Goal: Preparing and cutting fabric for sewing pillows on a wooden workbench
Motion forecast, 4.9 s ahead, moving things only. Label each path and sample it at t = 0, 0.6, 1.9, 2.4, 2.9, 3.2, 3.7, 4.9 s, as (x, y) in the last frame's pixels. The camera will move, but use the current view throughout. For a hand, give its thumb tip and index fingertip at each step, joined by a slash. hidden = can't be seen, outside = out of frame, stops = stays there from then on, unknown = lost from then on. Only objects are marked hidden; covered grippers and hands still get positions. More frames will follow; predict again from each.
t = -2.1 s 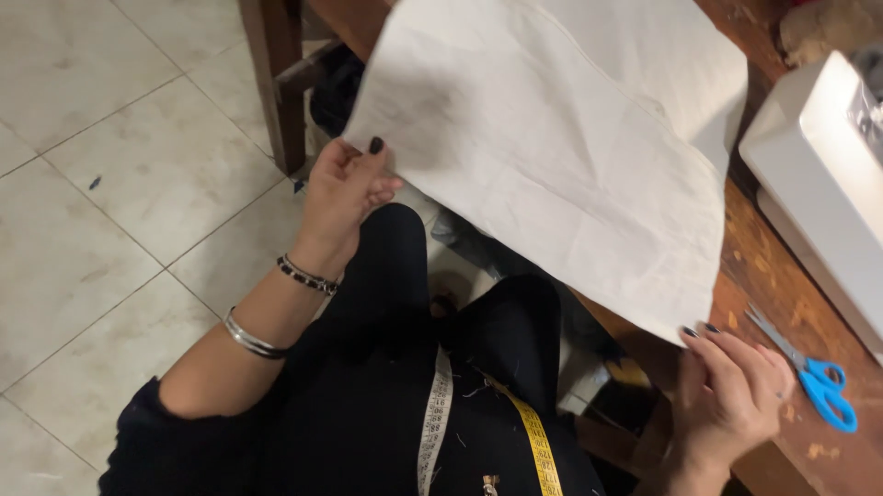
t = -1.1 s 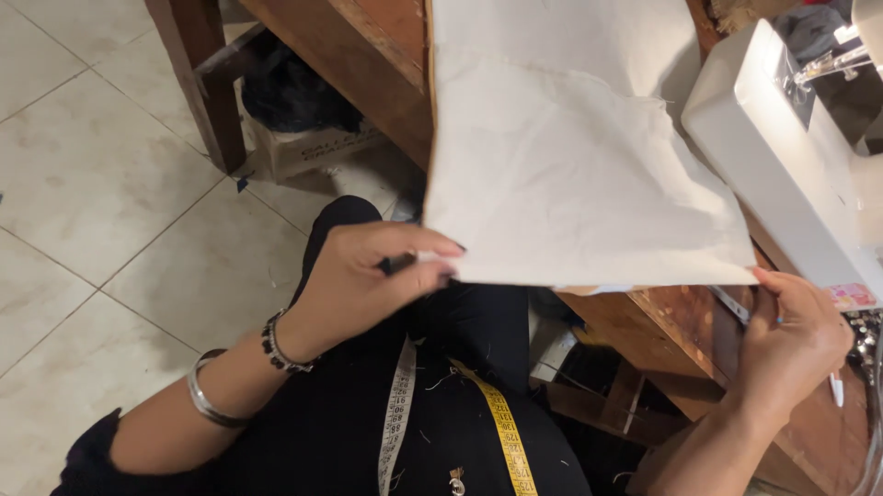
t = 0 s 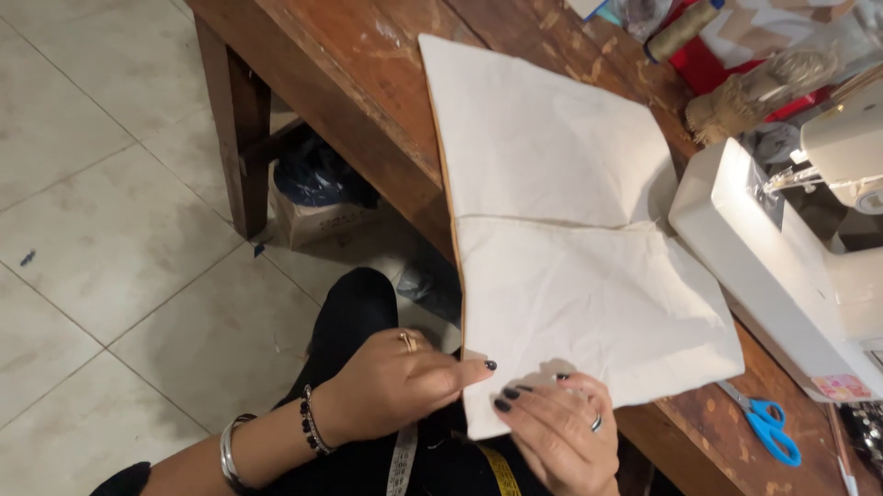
light blue mate cup with orange straw: hidden outside outside outside (485, 7) (523, 319) (635, 447) (621, 446)
left hand: (469, 381)/(483, 366) (427, 285)/(453, 273) (127, 31)/(141, 17) outside (515, 56)/outside (563, 395)/(587, 200) outside/(694, 361) outside/(668, 374)
right hand: (522, 420)/(522, 403) (498, 437)/(480, 427) (574, 363)/(559, 348) unknown

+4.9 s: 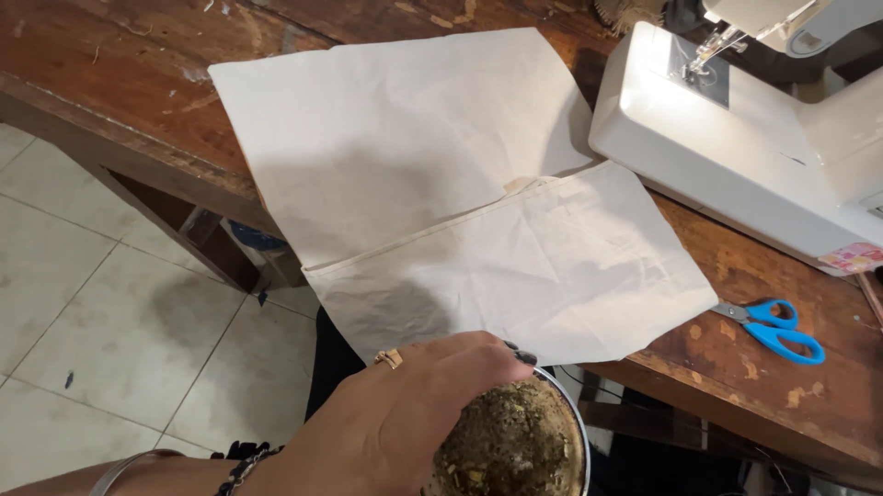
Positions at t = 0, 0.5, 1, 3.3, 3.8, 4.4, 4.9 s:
tan and cream pillow cover with chevron band: (455, 214) (455, 214) (455, 214) (455, 214) (455, 214) (449, 219) (429, 213)
light blue mate cup with orange straw: (504, 441) (499, 454) (346, 413) hidden hidden hidden hidden
left hand: outside/(522, 352) outside/(509, 357) (342, 492)/(329, 322) unknown

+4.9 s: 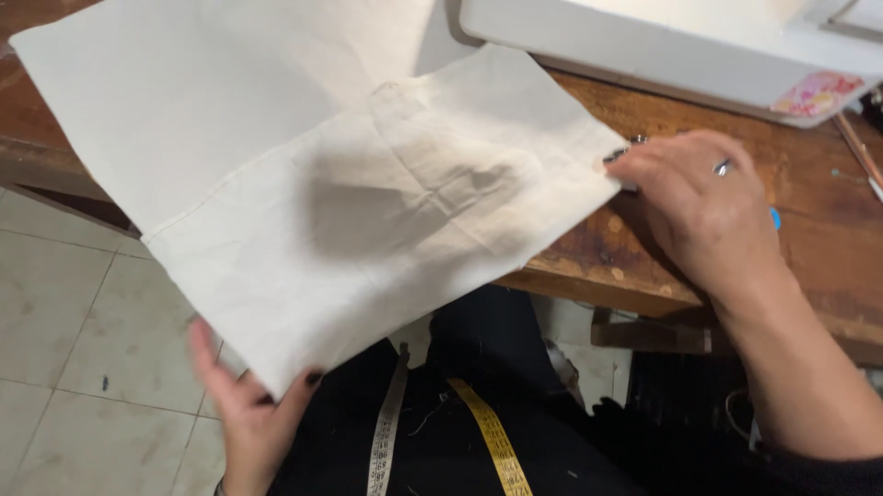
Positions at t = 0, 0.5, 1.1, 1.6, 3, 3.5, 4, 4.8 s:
tan and cream pillow cover with chevron band: (324, 145) (323, 126) outside (322, 131) (343, 155) (308, 122) (265, 108) (281, 109)
dark wooden ring: hidden hidden hidden (203, 241) (219, 71) stops
left hand: (314, 378)/(213, 334) (79, 337)/(40, 321) unknown
right hand: (637, 163)/(614, 168) (707, 0)/outside unknown

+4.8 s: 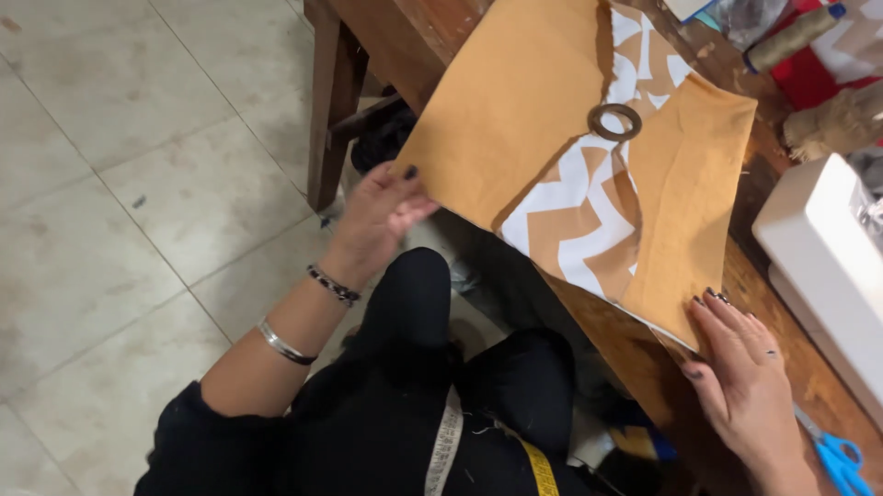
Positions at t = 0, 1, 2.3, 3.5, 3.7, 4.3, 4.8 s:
tan and cream pillow cover with chevron band: (586, 158) (560, 128) (577, 142) (577, 148) stops
left hand: (418, 177)/(420, 172) (444, 202)/(445, 203) (372, 171)/(379, 184) (400, 190)/(405, 197) (404, 187)/(409, 193) (387, 194)/(400, 191) (403, 192)/(408, 198)
right hand: (683, 361)/(695, 303) (461, 349)/(466, 332) (631, 367)/(692, 303) (624, 363)/(690, 304) stops

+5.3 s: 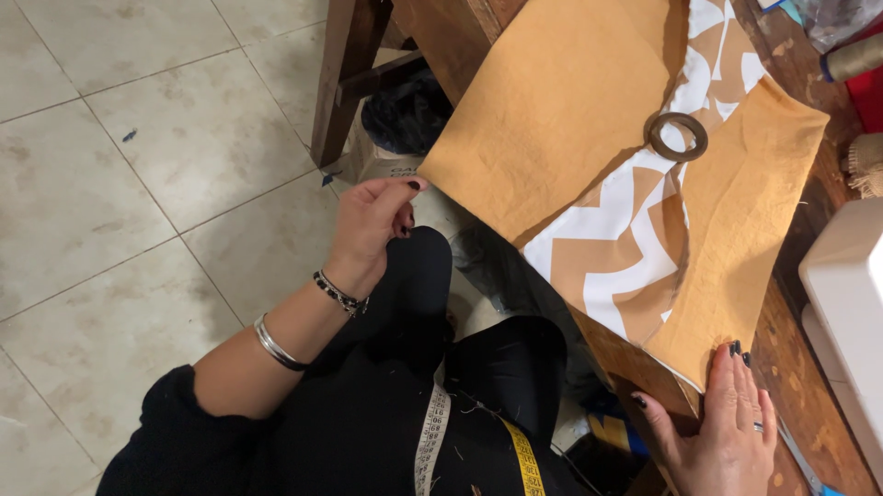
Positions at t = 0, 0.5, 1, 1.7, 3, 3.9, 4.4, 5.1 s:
tan and cream pillow cover with chevron band: (637, 165) (650, 158) (640, 168) (648, 149) hidden hidden hidden hidden
left hand: (417, 187)/(427, 188) (387, 170)/(404, 206) (442, 78)/(445, 100) (473, 145)/(462, 159) unknown
right hand: (641, 394)/(728, 349) (643, 392)/(730, 348) (704, 405)/(744, 329) (748, 3)/(745, 4) unknown

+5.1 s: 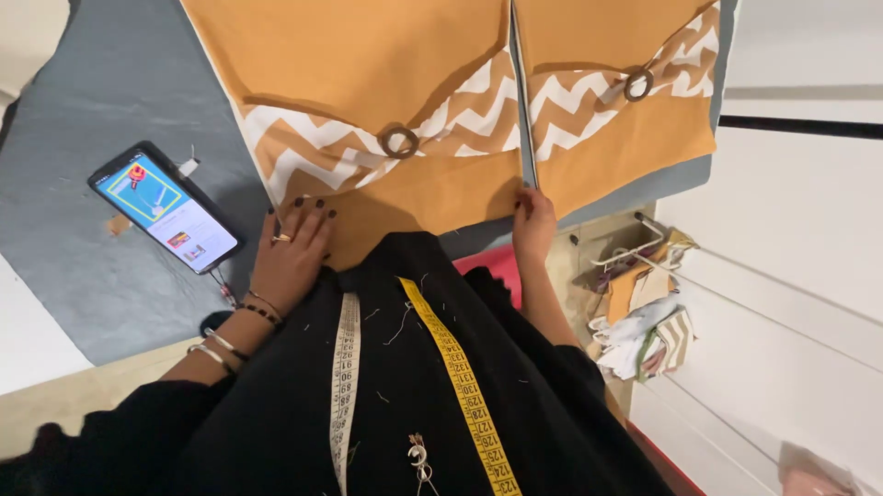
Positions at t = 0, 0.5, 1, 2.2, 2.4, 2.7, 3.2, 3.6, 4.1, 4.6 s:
left hand: (328, 242)/(331, 223) (390, 148)/(380, 125) (378, 160)/(383, 133) (392, 136)/(387, 128) (407, 140)/(401, 134) (413, 138)/(402, 132) (409, 134)/(403, 139) (411, 147)/(408, 141) (397, 159)/(401, 131) (374, 124)/(380, 134)
right hand: (521, 204)/(523, 188) (424, 138)/(423, 147) (419, 157)/(415, 165) (424, 167)/(418, 166) (398, 169)/(398, 165) (394, 163)/(396, 175) (405, 186)/(399, 184) (431, 166)/(430, 166) (445, 166)/(443, 174) (403, 163)/(404, 119)

